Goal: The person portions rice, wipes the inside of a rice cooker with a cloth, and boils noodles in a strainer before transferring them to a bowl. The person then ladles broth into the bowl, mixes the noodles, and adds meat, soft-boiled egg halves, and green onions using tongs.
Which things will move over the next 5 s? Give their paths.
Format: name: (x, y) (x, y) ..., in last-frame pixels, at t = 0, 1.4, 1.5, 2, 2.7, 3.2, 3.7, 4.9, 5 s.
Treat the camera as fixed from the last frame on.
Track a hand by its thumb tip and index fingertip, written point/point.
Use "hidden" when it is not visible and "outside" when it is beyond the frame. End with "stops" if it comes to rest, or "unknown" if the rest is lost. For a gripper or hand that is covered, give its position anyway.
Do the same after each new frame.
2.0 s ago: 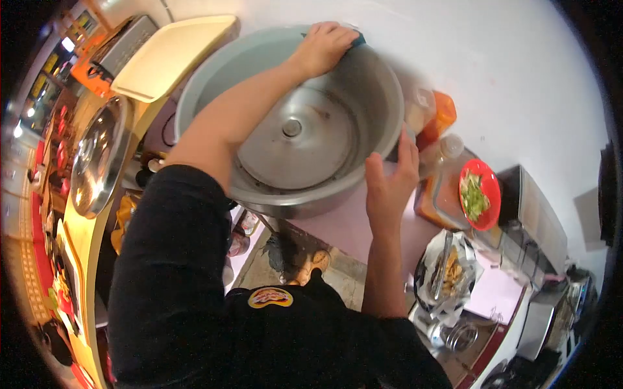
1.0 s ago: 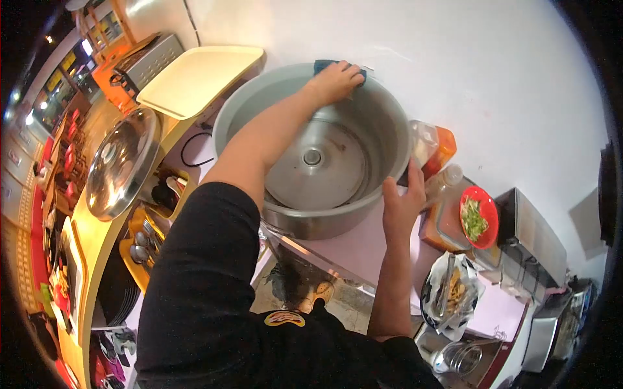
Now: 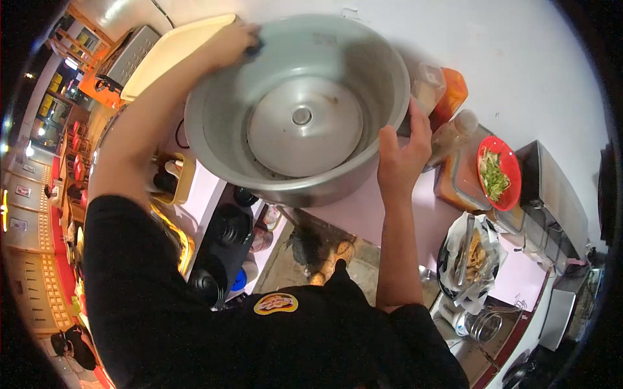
dark teal cloth: (253, 47) (277, 289) (299, 279) (378, 184) (505, 330) (532, 352) stops
left hand: (239, 58)/(247, 51) (291, 297)/(299, 294) (316, 287)/(324, 279) (405, 197)/(402, 180) (520, 367)/(527, 358) unknown
right hand: (387, 128)/(410, 98) (360, 313)/(366, 304) (366, 332)/(372, 325) outside outside outside outside outside outside

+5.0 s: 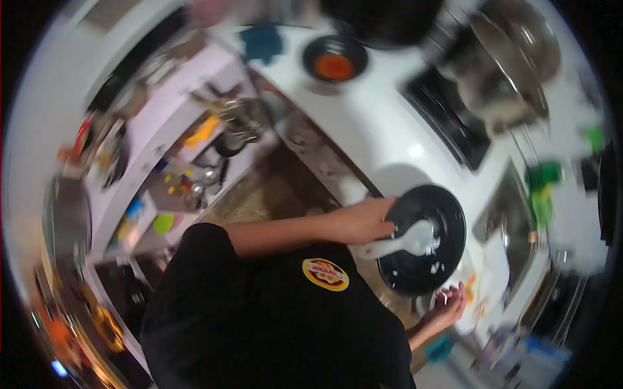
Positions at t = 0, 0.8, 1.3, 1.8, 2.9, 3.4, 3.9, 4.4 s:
large black bowl: (421, 240) (347, 277) (490, 301) (542, 286) (549, 273) stops
white plastic rice paddle: (404, 242) (340, 289) (483, 289) (541, 282) hidden hidden hidden (558, 275)
translucent plastic rice mold: (469, 267) (469, 267) (469, 267) (469, 267) (469, 267) (469, 267) (469, 267) (480, 232)
clear plastic mold lid: hidden hidden hidden hidden hidden hidden (503, 261) (527, 307)
left hand: (385, 224)/(395, 204) (300, 286)/(308, 260) (377, 259)/(385, 232) (426, 278)/(428, 264) (265, 274)/(266, 271) (262, 214)/(266, 213) (467, 274)/(494, 268) (465, 237)/(477, 213)
right hand: (461, 292)/(461, 284) (383, 297)/(387, 269) (471, 340)/(474, 329) (536, 303)/(536, 296) (546, 325)/(547, 317) (487, 343)/(494, 339) (506, 273)/(505, 272) (528, 310)/(527, 311)

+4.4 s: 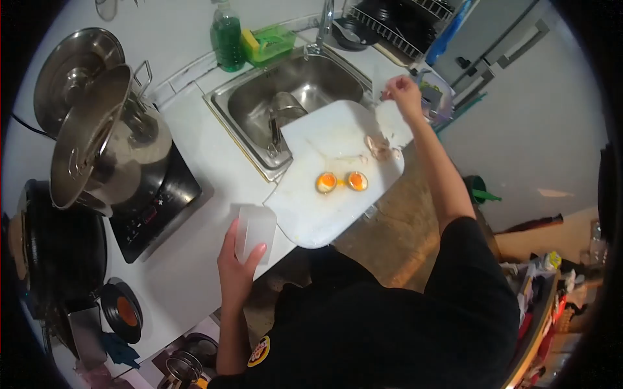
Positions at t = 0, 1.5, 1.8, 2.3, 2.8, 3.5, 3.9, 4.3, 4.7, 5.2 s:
large black bowl: (350, 35) (357, 199) outside outside outside outside outside hidden hidden hidden
white plastic rice paddle: (348, 34) (362, 237) outside outside outside outside outside outside outside hidden
translucent plastic rice mold: (255, 234) outside outside outside outside hidden hidden hidden hidden hidden
left hand: (263, 246)/(239, 219) outside outside outside outside outside outside outside (97, 381)/(98, 378) unknown
right hand: (387, 82)/(388, 83) (404, 198)/(379, 181) (316, 388)/outside outside outside (358, 331)/(361, 328) (372, 333)/(368, 331) (339, 300)/(333, 289) (214, 249)/(206, 203) (57, 185)/(72, 181)

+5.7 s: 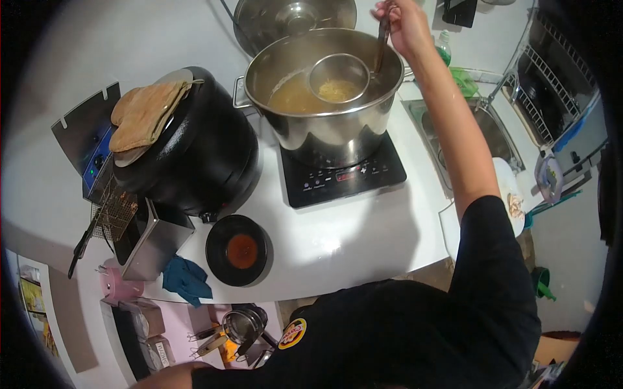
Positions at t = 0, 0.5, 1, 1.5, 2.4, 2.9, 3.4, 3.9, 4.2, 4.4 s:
metal fork: hidden hidden hidden (340, 48) (330, 47) (96, 225) (172, 258) (345, 142) (334, 100) (331, 88)
wooden-handled noodle strainer: (341, 90) (360, 76) (364, 79) (369, 66) (366, 73) (319, 68) (323, 82) (371, 78) (377, 79) (394, 77)
yellow noodles: hidden (354, 84) (365, 87) (370, 77) (367, 79) (310, 69) (323, 106) (368, 101) (376, 95) (394, 86)

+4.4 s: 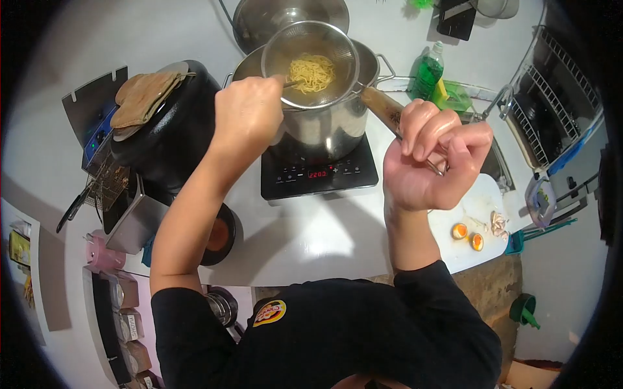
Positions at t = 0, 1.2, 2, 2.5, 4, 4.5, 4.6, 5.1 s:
metal fork: (291, 84) (87, 252) hidden hidden hidden hidden hidden hidden
wooden-handled noodle strainer: (311, 65) (327, 60) (291, 65) (290, 62) (317, 25) (315, 65) (311, 69) (226, 90)
yellow noodles: (311, 73) (271, 83) (298, 66) (310, 61) (308, 52) (308, 56) (305, 85) (257, 60)
left hand: (277, 90)/(279, 84) (73, 259)/(72, 261) (203, 110)/(200, 102) (303, 73)/(294, 77) (153, 38)/(219, 22) (198, 30)/(236, 36) (203, 24)/(238, 36) (34, 255)/(61, 164)
right hand: (453, 135)/(454, 142) (413, 186)/(414, 178) (322, 225)/(331, 212) (325, 227)/(334, 217) (437, 122)/(442, 100) (366, 182)/(371, 165) (361, 186)/(366, 169) (380, 158)/(389, 136)

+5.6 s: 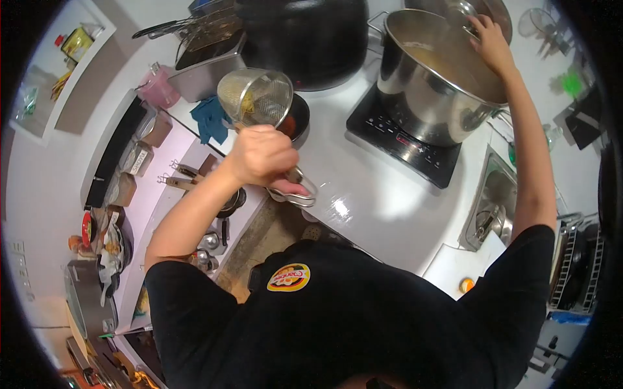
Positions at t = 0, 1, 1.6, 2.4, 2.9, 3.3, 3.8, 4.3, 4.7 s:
wooden-handled noodle strainer: (256, 98) (221, 83) (185, 169) (212, 190) stops
yellow noodles: (247, 101) (277, 127) stops
large steel stockpot lid: (467, 16) (457, 9) (490, 3) (450, 48) stops
left hand: (304, 190)/(281, 162) (269, 177)/(252, 156) (140, 147)/(142, 155) (160, 199)/(160, 208) (221, 15)/outside outside outside outside outside
right hand: (476, 35)/(471, 15) (464, 19)/(448, 9) (505, 0)/outside (466, 42)/(451, 21) (454, 35)/(440, 2) (435, 145)/(443, 121) (434, 206)/(438, 193) (418, 204)/(420, 191) (424, 200)/(426, 189)

